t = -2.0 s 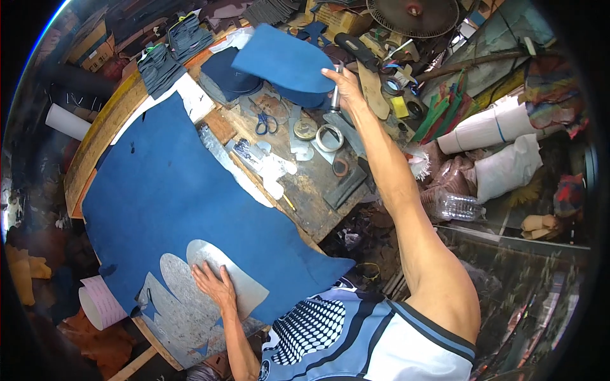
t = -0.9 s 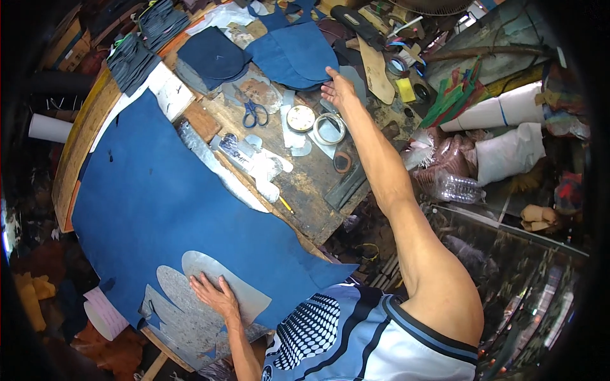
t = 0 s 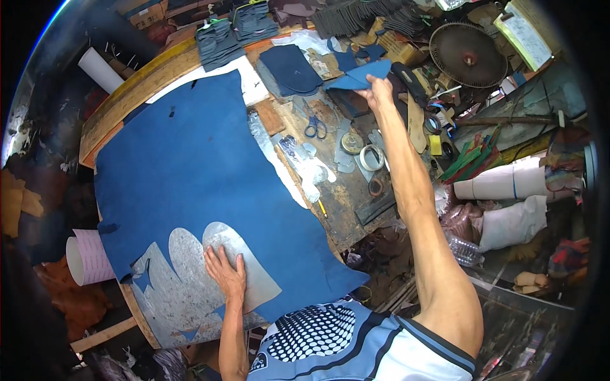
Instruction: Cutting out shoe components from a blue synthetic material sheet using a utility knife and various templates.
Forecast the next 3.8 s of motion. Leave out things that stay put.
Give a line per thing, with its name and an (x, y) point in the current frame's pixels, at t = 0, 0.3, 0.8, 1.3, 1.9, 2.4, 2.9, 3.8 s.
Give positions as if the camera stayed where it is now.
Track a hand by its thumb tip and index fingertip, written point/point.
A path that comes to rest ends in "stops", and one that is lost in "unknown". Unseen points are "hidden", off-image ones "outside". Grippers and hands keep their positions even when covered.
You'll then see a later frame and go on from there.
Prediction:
blue cut shoe pieces: (367, 72) (311, 68) (256, 242) (277, 242) (277, 244) (273, 242) stops
blue cut shoe pieces: (348, 83) (297, 90) (225, 256) (217, 263) (223, 264) (220, 259) (215, 260) (214, 267)
left hand: (238, 257)/(219, 246) (238, 238)/(224, 227) (229, 256)/(232, 247) (202, 266)/(201, 259) (201, 259)/(197, 251) (200, 255)/(196, 250) (219, 279)/(188, 270) (251, 292)/(217, 285)
right hand: (366, 75)/(368, 69) (324, 73)/(319, 62) (284, 262)/(282, 255) (302, 241)/(304, 231) (304, 235)/(304, 225) (301, 237)/(301, 225) (382, 152)/(381, 148) (398, 86)/(393, 85)

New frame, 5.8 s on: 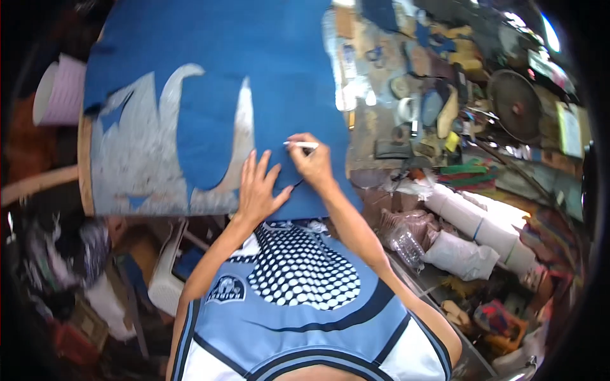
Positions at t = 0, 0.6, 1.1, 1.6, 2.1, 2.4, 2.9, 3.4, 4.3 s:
blue cut shoe pieces: (284, 129) (284, 129) (281, 124) (277, 124) (271, 132) stops
white marking pen: (302, 145) (296, 146) (338, 144) (301, 151) (318, 136) (220, 146) (229, 135) (224, 153) (249, 129)
small pale gray template strip: hidden hidden hidden hidden hidden hidden hidden (207, 153) (191, 152)
left hand: (286, 189)/(276, 166) (289, 191)/(278, 168) (274, 175)/(271, 166) (240, 151)/(246, 159) (254, 173)/(246, 164) (231, 186)/(211, 166) (222, 182)/(213, 170) (178, 162)/(183, 164) (188, 162)/(185, 153)
right hand: (290, 145)/(290, 141) (287, 147)/(288, 147) (326, 139)/(323, 132) (291, 152)/(292, 151) (306, 134)/(303, 128) (215, 148)/(214, 145) (224, 137)/(222, 132) (218, 153)/(219, 148) (235, 128)/(236, 131)

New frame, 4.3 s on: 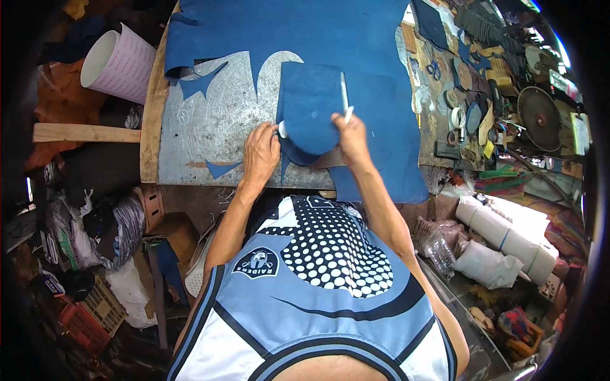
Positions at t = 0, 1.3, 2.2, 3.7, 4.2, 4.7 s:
blue cut shoe pieces: (311, 110) (300, 112) (283, 110) (280, 111) (298, 111) (304, 113)
white marking pen: (349, 114) (325, 137) (378, 138) (377, 138) (390, 140) (390, 147)
small pale gray template strip: (282, 129) (226, 106) hidden (227, 123) stops
left hand: (281, 137)/(277, 128) (244, 141)/(228, 123) (261, 97)/(252, 97) (259, 105)/(248, 102) (280, 102)/(272, 95) (277, 95)/(283, 96)
right hand: (337, 112)/(334, 115) (321, 136)/(327, 126) (377, 134)/(381, 126) (375, 136)/(378, 124) (384, 138)/(387, 127) (382, 145)/(387, 135)

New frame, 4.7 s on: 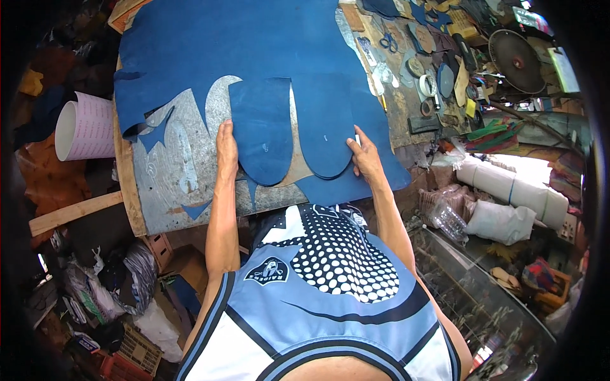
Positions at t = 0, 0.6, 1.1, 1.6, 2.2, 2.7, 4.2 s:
blue cut shoe pieces: (322, 126) (325, 127) (322, 125) (317, 127) (323, 124) (275, 112) (308, 89)
blue cut shoe pieces: (262, 130) (265, 130) (263, 129) (257, 129) (265, 127) (249, 128) (307, 98)
white marking pen: (358, 140) (361, 141) (359, 140) (353, 143) (361, 138) (269, 140) (370, 114)
left hand: (230, 121)/(237, 119) (236, 122)/(233, 113) (241, 124)/(234, 115) (236, 141)/(230, 136) (241, 136)/(237, 133) (233, 121)/(249, 115) (273, 114)/(281, 91)
right hand: (348, 141)/(353, 127) (352, 141)/(357, 126) (352, 140)/(356, 126) (345, 144)/(349, 132) (352, 139)/(357, 126) (270, 145)/(272, 131) (358, 113)/(357, 95)

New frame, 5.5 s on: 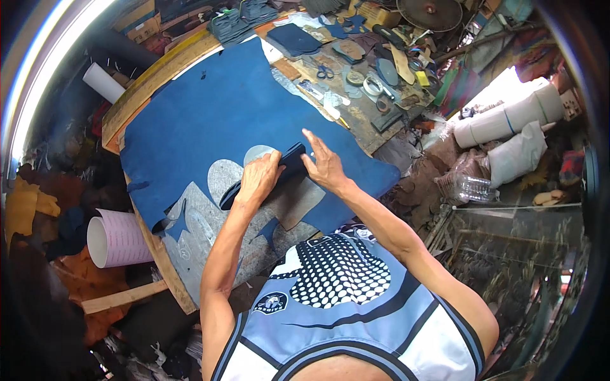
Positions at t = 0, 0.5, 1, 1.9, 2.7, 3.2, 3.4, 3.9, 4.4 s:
blue cut shoe pieces: (288, 157) (287, 165) (255, 175) (265, 151) (288, 112) (293, 22) (300, 41) stops
blue cut shoe pieces: (288, 163) (285, 172) (255, 180) (264, 148) (291, 108) (295, 22) (300, 41) (298, 43) (294, 44)
white marking pen: hidden hidden hidden hidden hidden (314, 49) (315, 60) (318, 63) (352, 129)
left hand: (282, 168)/(276, 158) (281, 170)/(274, 160) (241, 184)/(236, 174) (257, 167)/(248, 160) (288, 111)/(277, 107) (313, 131)/(291, 120) (316, 132)/(294, 121) (316, 132)/(296, 122) (279, 137)/(269, 134)
right hand: (303, 158)/(300, 137) (299, 155)/(287, 141) (275, 164)/(268, 160) (293, 164)/(293, 151) (321, 123)/(320, 123) (309, 35)/(314, 37) (306, 45)/(312, 45) (310, 47)/(312, 47) (343, 107)/(333, 112)

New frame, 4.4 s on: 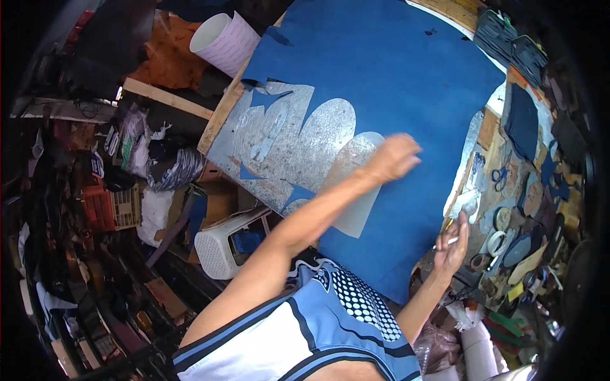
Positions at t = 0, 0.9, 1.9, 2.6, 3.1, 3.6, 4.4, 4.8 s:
white marking pen: (447, 243) (359, 228) (266, 335) (231, 293) (226, 298) (227, 298) (234, 302) (246, 302)
rounded metal template: (353, 183) (365, 188) (269, 354) stops
notched gray template: hidden hidden hidden (231, 315) (227, 318) (229, 316) (234, 320) (249, 324)
left hand: (415, 161)/(414, 147) (314, 184)/(321, 159) (280, 244)/(295, 247) (253, 238)/(258, 240) stops
right hand: (468, 227)/(462, 213) (345, 222)/(364, 224) (263, 347)/(266, 345) (231, 302)/(232, 301) (226, 306)/(227, 306) (226, 305)/(225, 305) (233, 310)/(233, 308) (245, 310)/(244, 308)

